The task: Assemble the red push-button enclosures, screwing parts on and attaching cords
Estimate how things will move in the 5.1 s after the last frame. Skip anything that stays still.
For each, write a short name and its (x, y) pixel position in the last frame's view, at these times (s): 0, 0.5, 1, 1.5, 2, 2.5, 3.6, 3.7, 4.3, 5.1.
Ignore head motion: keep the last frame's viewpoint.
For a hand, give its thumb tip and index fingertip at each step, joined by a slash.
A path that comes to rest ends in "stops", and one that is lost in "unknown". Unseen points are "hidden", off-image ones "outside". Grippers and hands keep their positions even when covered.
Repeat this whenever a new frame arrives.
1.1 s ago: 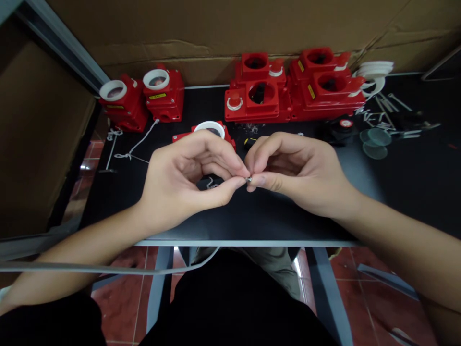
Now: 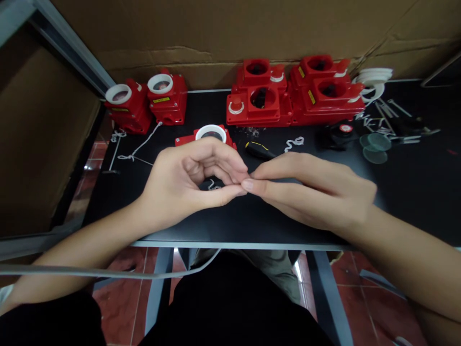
white cord: (214, 186) (216, 187) (218, 189) (216, 187) (217, 188) (215, 187) (247, 191) (248, 194) (224, 190) (249, 197)
small silver screw: (248, 185) (247, 185) (255, 193) (255, 194) (251, 192) (252, 190) (248, 192) (249, 195) (250, 194) (250, 200)
left hand: (263, 211)/(248, 181) (258, 211)/(250, 181) (266, 218)/(255, 197) (260, 206)/(246, 204) (249, 200)/(238, 207) (253, 204)/(248, 194) (243, 204)/(243, 201) (241, 205)/(241, 206) (256, 221)/(245, 201) (245, 217)/(247, 212)
right hand: (245, 194)/(238, 198) (247, 199)/(243, 202) (243, 202)/(250, 206) (248, 199)/(257, 205) (244, 201)/(256, 212) (248, 196)/(252, 196) (248, 192)/(246, 199) (249, 192)/(246, 203) (249, 192)/(249, 206) (248, 199)/(246, 212)

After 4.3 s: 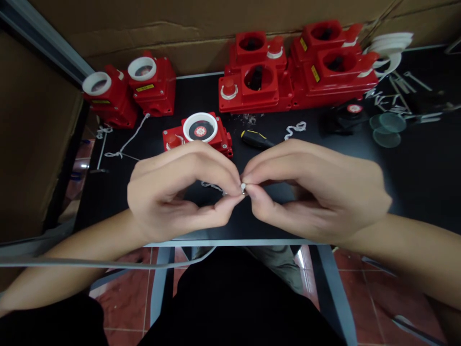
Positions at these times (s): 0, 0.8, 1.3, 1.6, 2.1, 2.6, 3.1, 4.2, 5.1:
white cord: (215, 186) (243, 193) (242, 186) (214, 186) (246, 187) (243, 194) (214, 190) (212, 194) hidden
small silver screw: (244, 190) (244, 197) (246, 188) (246, 187) (247, 189) (244, 195) (240, 198) (239, 203) hidden
left hand: (252, 219)/(238, 198) (239, 215)/(240, 211) (244, 198)/(234, 198) (254, 198)/(238, 198) (240, 206)/(242, 200) (237, 237)/(239, 213) (237, 201)/(219, 219) (239, 213)/(208, 232) unknown
right hand: (243, 188)/(243, 204) (243, 195)/(239, 210) (240, 193)/(250, 197) (241, 189)/(249, 197) (242, 191)/(252, 201) (247, 196)/(241, 208) (239, 202)/(239, 213) (241, 200)/(243, 216) (243, 203)/(238, 216)

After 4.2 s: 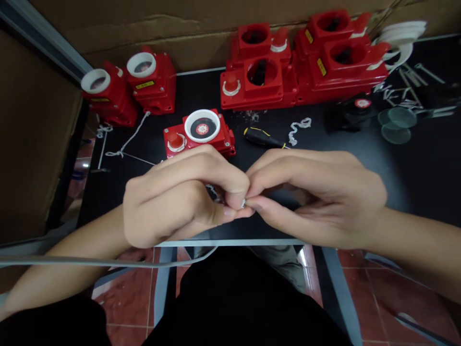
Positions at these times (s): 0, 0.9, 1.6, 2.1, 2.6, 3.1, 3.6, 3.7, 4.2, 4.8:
white cord: (215, 194) hidden (243, 191) (242, 199) (244, 204) (246, 210) hidden hidden hidden hidden
small silver screw: (243, 204) hidden (243, 194) (243, 200) (245, 205) (246, 211) hidden hidden hidden hidden
right hand: (245, 200)/(247, 217) (247, 203)/(242, 217) (245, 190)/(247, 198) (249, 190)/(247, 203) (251, 198)/(242, 206) (250, 207)/(242, 214) (246, 214)/(241, 216) (247, 215)/(242, 218) (248, 218)/(243, 219) (248, 220)/(242, 221)

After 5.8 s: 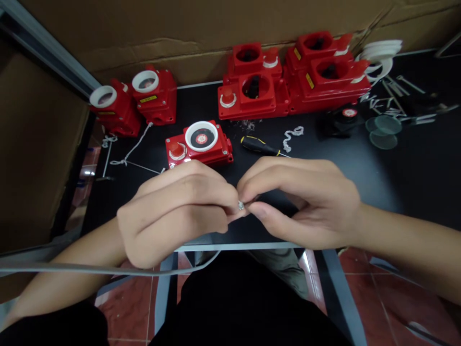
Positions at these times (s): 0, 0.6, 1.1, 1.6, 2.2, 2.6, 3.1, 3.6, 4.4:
black and yellow screwdriver: (277, 153) (277, 153) (277, 153) (277, 153) (308, 129) hidden hidden hidden (292, 145)
white cord: (241, 205) (240, 194) (225, 201) (231, 201) (231, 197) (227, 196) (226, 194) (224, 195) (218, 188)
small silver screw: (241, 207) (241, 195) (240, 199) (235, 181) (235, 177) (224, 178) (225, 177) (217, 166) (215, 162)
left hand: (230, 232)/(227, 240) (234, 217)/(232, 220) (240, 203)/(243, 196) (234, 191)/(237, 187) (243, 189)/(231, 182) (240, 190)/(214, 189) (238, 189)/(216, 187) (235, 180)/(212, 175) (226, 171)/(217, 166)
right hand: (242, 211)/(240, 216) (237, 204)/(245, 208) (229, 217)/(242, 202) unknown

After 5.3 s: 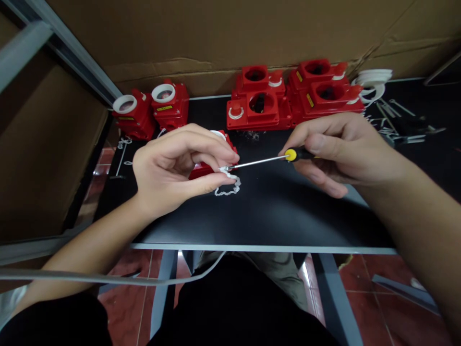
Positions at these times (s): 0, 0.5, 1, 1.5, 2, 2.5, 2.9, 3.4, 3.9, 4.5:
red push-button enclosure with white ring: (212, 154) (212, 152) (213, 153) (211, 146) (216, 149) (217, 150) (216, 149) (212, 148) (210, 145) (207, 142)
black and yellow screwdriver: (292, 155) (315, 144) (332, 147) (326, 151) (318, 153) (316, 154) (310, 157) (302, 151) (300, 149) (297, 139)
white cord: (233, 191) (238, 191) (245, 186) (244, 186) (242, 188) (242, 188) (242, 187) (244, 185) stops
small silver screw: (227, 169) (238, 164) (265, 162) (259, 167) (255, 169) (254, 170) (252, 166) (247, 162) (244, 155) (244, 152)
left hand: (247, 193)/(243, 164) (220, 183)/(223, 133) (217, 178)/(226, 131) (213, 174)/(210, 115) (218, 174)/(230, 119) (219, 176)/(233, 125) (217, 169)/(236, 124) (217, 166)/(232, 124) (213, 161)/(223, 117) (213, 158)/(225, 114)
right hand: (298, 142)/(284, 157) (322, 137)/(300, 150) (332, 144)/(320, 150) (329, 151)/(317, 156) (326, 151)/(312, 156) (321, 152)/(311, 157) (306, 167)/(312, 155) (303, 141)/(304, 155) (311, 158)/(314, 146) (326, 129)/(315, 132)

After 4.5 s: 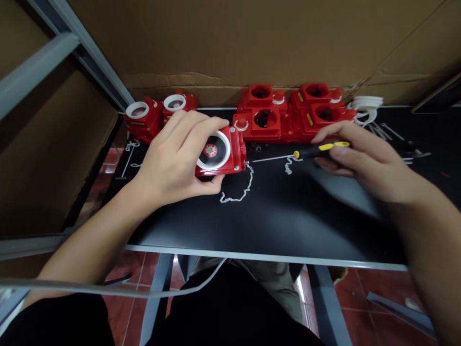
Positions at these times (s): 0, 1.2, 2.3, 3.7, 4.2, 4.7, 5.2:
red push-button enclosure with white ring: (216, 152) (217, 151) (223, 158) (225, 156) (222, 149) (224, 151) (224, 155)
left hand: (219, 166)/(235, 129) (220, 162)/(234, 125) (228, 172)/(243, 133) (232, 173)/(240, 131) (227, 165)/(233, 127) (226, 166)/(237, 128) (231, 171)/(242, 133)
right hand: (325, 148)/(315, 149) (327, 151)/(327, 146) (328, 155)/(320, 156) (331, 159)/(318, 148) (337, 153)/(328, 159) (315, 168)/(320, 150) (336, 140)/(320, 167)

